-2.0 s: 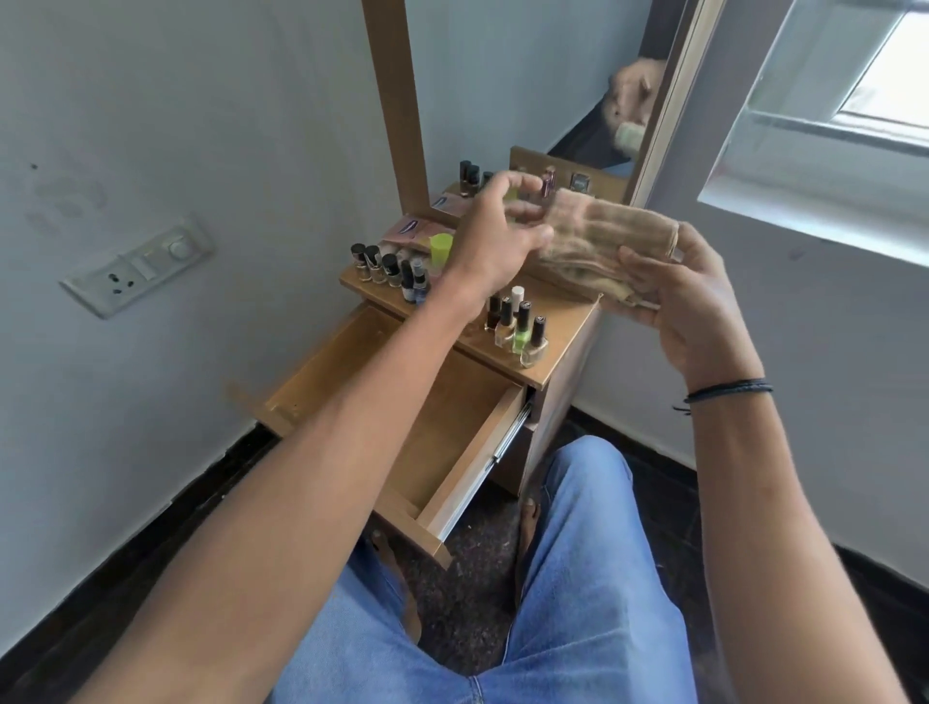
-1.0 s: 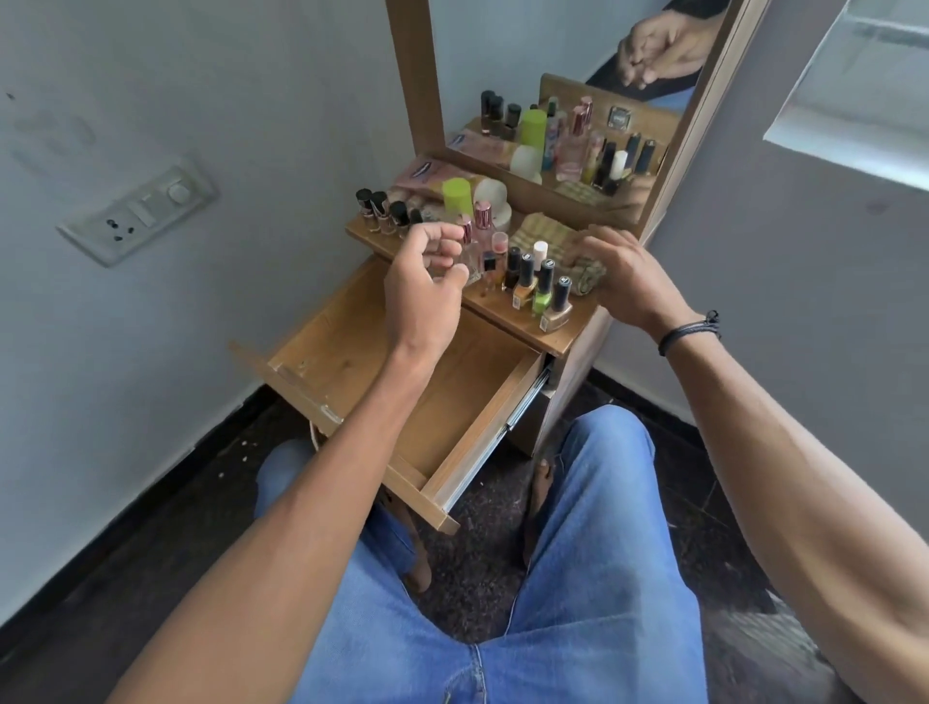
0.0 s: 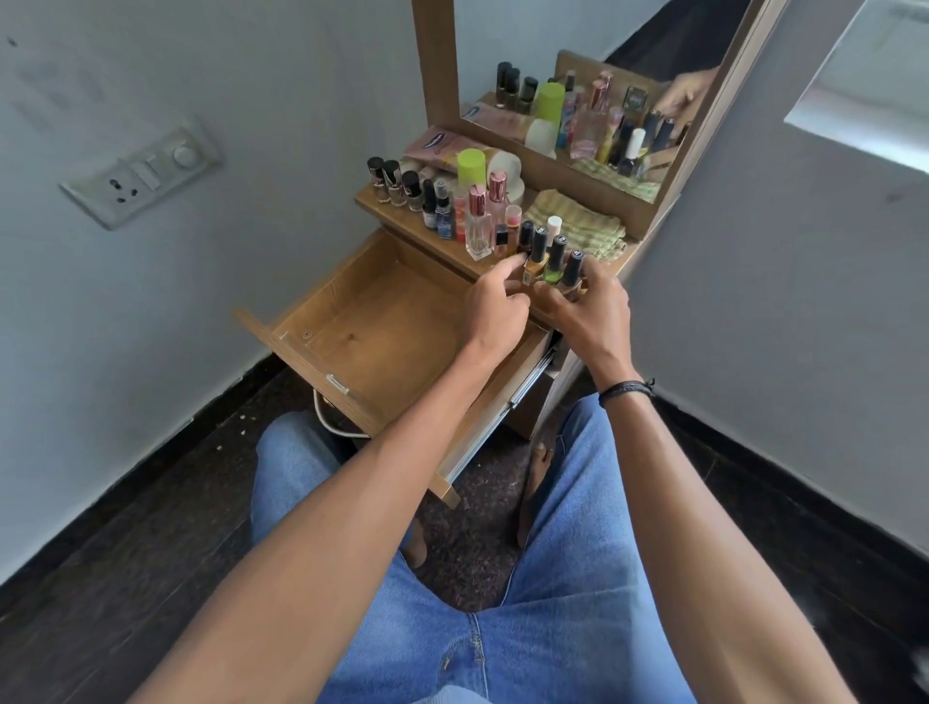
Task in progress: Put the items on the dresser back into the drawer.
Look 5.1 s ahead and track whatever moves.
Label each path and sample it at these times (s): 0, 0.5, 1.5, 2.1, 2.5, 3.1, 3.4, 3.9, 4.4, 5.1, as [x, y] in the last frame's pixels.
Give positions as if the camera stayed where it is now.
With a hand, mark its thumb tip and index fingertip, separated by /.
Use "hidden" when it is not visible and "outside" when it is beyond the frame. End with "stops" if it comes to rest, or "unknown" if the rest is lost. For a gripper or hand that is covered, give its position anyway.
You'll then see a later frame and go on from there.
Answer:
orange nail polish with black cap: [534, 258] [531, 266] [377, 317] [367, 333] [368, 334] [370, 335] [361, 345] [361, 345] [322, 345] [296, 327]
green nail polish with black cap: [553, 261] [550, 268] [405, 329] [390, 329] [387, 334] [377, 339] [376, 340] [358, 342] [330, 336] [317, 326]
beige nail polish with black cap: [570, 274] [569, 278] [423, 330] [410, 325] [409, 332] [400, 341] [399, 339] [384, 344] [359, 339] [348, 328]
left hand: [518, 299]/[524, 256] [520, 302]/[524, 256] [386, 326]/[389, 314] [358, 339]/[358, 334] [359, 343]/[356, 332] [359, 344]/[358, 334] [332, 341]/[340, 321] [287, 327]/[284, 288] [266, 337]/[246, 298] [278, 327]/[257, 295]
right hand: [539, 283]/[557, 279] [536, 291]/[551, 278] [394, 353]/[415, 337] [384, 351]/[409, 330] [392, 346]/[406, 342] [387, 354]/[401, 356] [384, 354]/[396, 350] [362, 364]/[367, 331] [335, 352]/[344, 333] [331, 350]/[332, 321]

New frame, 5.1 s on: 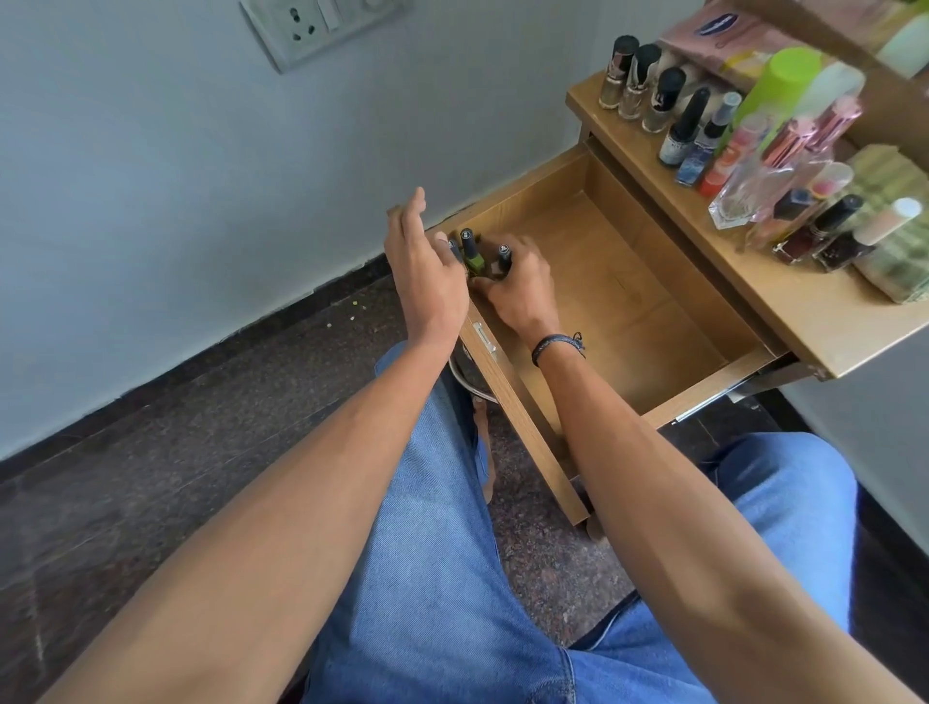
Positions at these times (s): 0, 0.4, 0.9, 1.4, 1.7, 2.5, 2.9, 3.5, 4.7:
beige nail polish with black cap: [502, 261] [505, 245] [486, 244] [486, 242] [485, 243] [490, 257] [489, 272] [482, 283] [476, 275]
left hand: [432, 243]/[420, 197] [450, 260]/[454, 226] [455, 252]/[454, 224] [450, 254]/[453, 222] [452, 255]/[453, 222] [449, 254]/[457, 222] [448, 258]/[462, 228] [445, 252]/[459, 229] [433, 253]/[449, 220]
right hand: [476, 282]/[486, 247] [507, 267]/[507, 240] [503, 268]/[492, 246] [490, 274]/[492, 248] [487, 273]/[491, 246] [485, 278]/[485, 247] [482, 295]/[479, 253] [489, 307]/[484, 275] [487, 293]/[476, 257]

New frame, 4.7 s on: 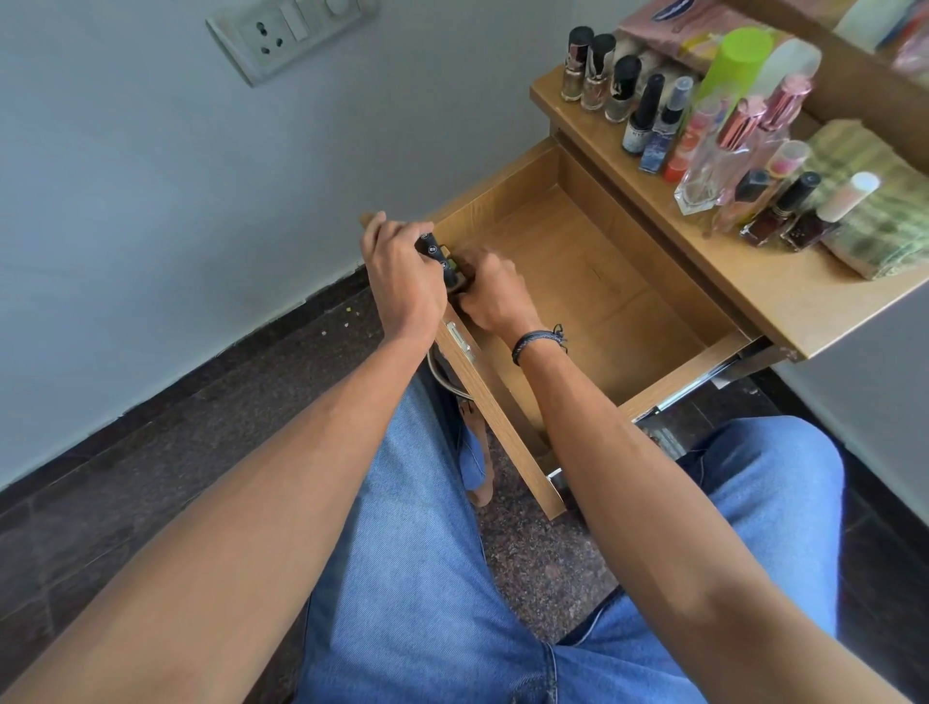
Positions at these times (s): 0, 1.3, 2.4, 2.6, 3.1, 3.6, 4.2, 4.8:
dark red nail polish with black cap: [780, 209] [780, 209] [780, 209] [780, 210] [774, 242] [549, 264] [461, 234] hidden
dark nail polish with white cap: [830, 210] [830, 210] [830, 210] [839, 204] [829, 229] [575, 257] [500, 252] [469, 254]
left hand: [407, 256]/[422, 223] [413, 257]/[419, 218] [727, 252]/[743, 200] [722, 260]/[742, 206] [680, 305]/[702, 247] [555, 291]/[540, 279] [459, 245]/[453, 227] [448, 240]/[445, 233]
right hand: [465, 293]/[453, 258] [494, 284]/[481, 259] [774, 223]/[820, 172] [791, 200]/[809, 185] [801, 226]/[818, 208] [557, 264]/[551, 256] [516, 254]/[490, 242] [485, 277]/[474, 256]

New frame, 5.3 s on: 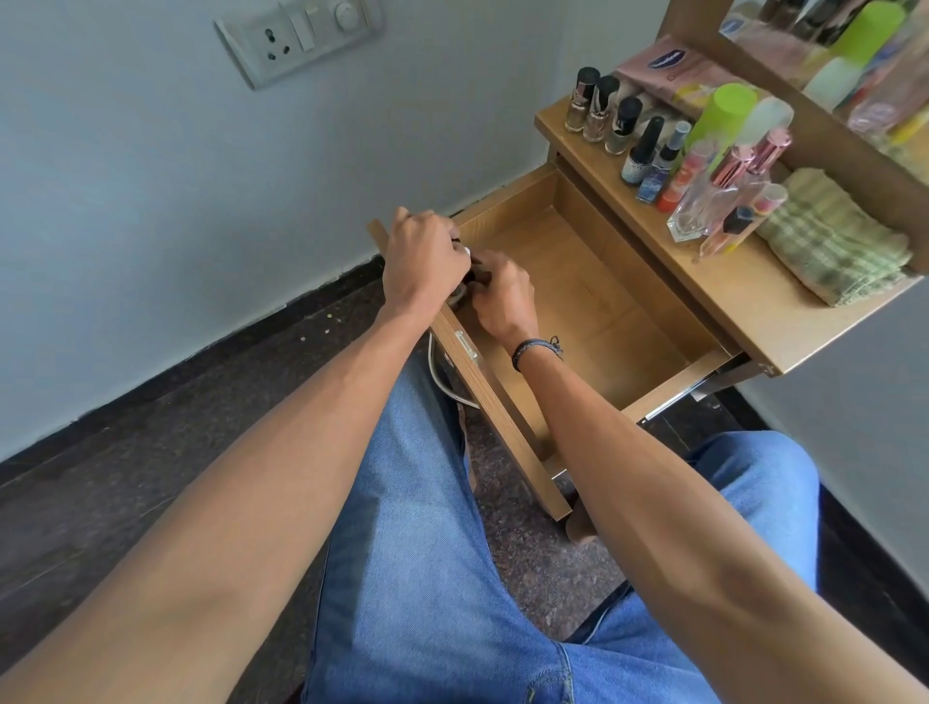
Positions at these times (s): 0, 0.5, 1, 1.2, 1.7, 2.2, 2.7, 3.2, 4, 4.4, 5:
clear perfume bottle with pink cap: [707, 196] [707, 196] [707, 196] [707, 196] [707, 196] [707, 196] [707, 194] [715, 196] [717, 207] [702, 220] [590, 314]
small amber bottle with black cap: [727, 229] [727, 229] [727, 229] [727, 229] [727, 229] [727, 229] [728, 222] [728, 223] [746, 230] [757, 232] [787, 272]
left hand: [448, 241]/[450, 232] [447, 236]/[448, 240] [446, 236]/[449, 236] [442, 239]/[446, 240] [441, 227]/[447, 216] [630, 253]/[642, 203] [707, 237]/[687, 178] [721, 222]/[705, 194] [732, 232]/[707, 197] [705, 231]/[689, 216] [583, 320]/[577, 307]
right hand: [485, 293]/[466, 268] [488, 290]/[465, 264] [486, 288]/[461, 257] [483, 288]/[459, 265] [560, 281]/[540, 252] [728, 230]/[803, 194] [712, 237]/[757, 203] [716, 237]/[752, 206] [732, 233]/[762, 187] [742, 239]/[778, 187] [759, 285]/[812, 225]

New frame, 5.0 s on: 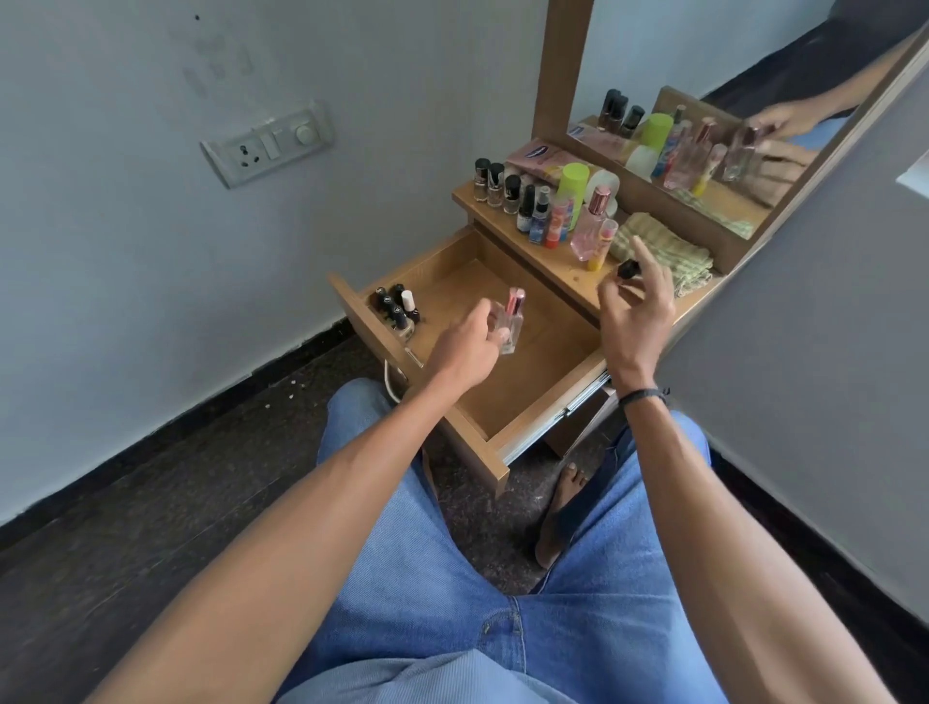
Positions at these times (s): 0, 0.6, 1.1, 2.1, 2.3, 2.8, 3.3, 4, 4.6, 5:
clear perfume bottle with pink cap: [507, 324] [505, 396] [498, 416] [493, 419] stops
small amber bottle with black cap: [627, 274] [548, 354] [529, 374] [515, 399] [518, 399] [512, 409] [507, 419] stops
pink perfume bottle with pink cap: [589, 226] [589, 226] [589, 226] [589, 226] [589, 226] [589, 226] [589, 226] [591, 224] [603, 183] [514, 319]
left hand: [502, 328]/[496, 320] [500, 405]/[491, 384] [467, 395]/[496, 406] [466, 398]/[501, 404] [475, 401]/[496, 406] [470, 398]/[484, 408] [470, 399]/[499, 406] [468, 387]/[500, 388] [467, 368]/[486, 367] [438, 355]/[465, 323]
right hand: [612, 284]/[633, 242] [536, 365]/[537, 337] [519, 386]/[517, 366] [523, 396]/[501, 403] [523, 396]/[499, 408] [517, 406]/[500, 397] [552, 324]/[535, 313] [596, 220]/[605, 210] [614, 174]/[627, 162] [528, 326]/[521, 294]

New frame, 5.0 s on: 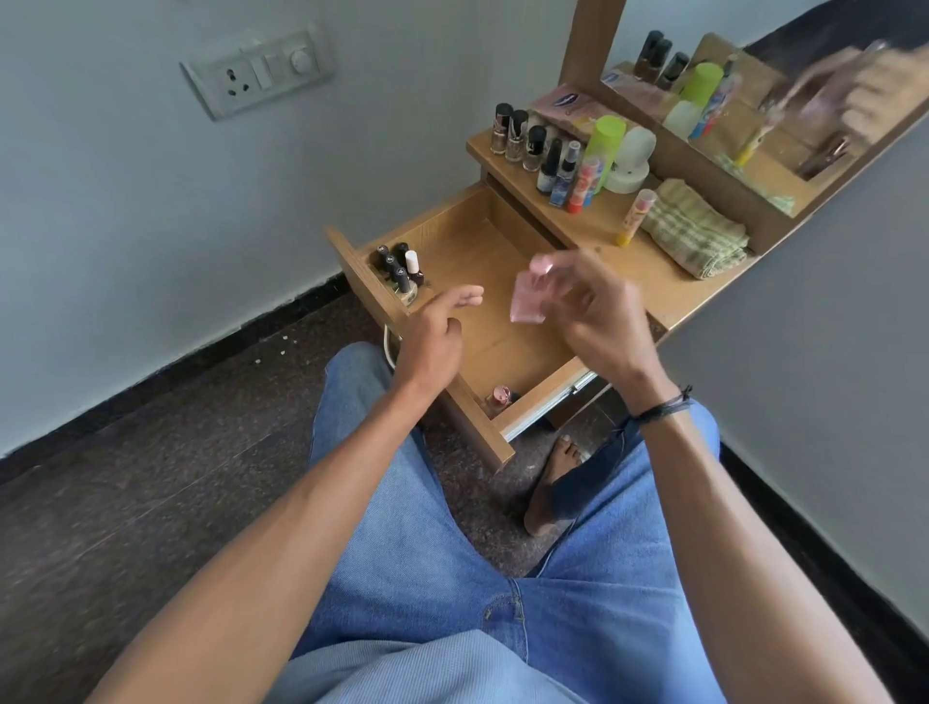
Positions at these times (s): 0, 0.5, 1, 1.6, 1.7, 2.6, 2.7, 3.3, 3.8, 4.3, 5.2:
pink perfume bottle with pink cap: [531, 292] [484, 371] [485, 385] stops
yellow lip balm with pink cap: [634, 218] [634, 218] [634, 218] [634, 218] [634, 218] [610, 235] [557, 260] [437, 321] [430, 322] hidden hidden
left hand: [444, 325]/[475, 291] [464, 347]/[478, 342] [461, 360]/[480, 352] [459, 353]/[493, 359] [456, 357]/[494, 362] [451, 355]/[489, 362] [442, 344]/[479, 339] [412, 311]/[396, 277] [410, 313]/[404, 285] [438, 289]/[447, 273] [438, 295]/[449, 285]
right hand: [546, 300]/[541, 264] [495, 382]/[484, 362] [527, 380]/[491, 370] [592, 286]/[580, 274] [635, 250]/[638, 236] [588, 253]/[597, 252] [545, 278]/[551, 272] [440, 338]/[447, 335] [449, 341]/[434, 331] [590, 188]/[619, 183] [587, 186]/[603, 163]

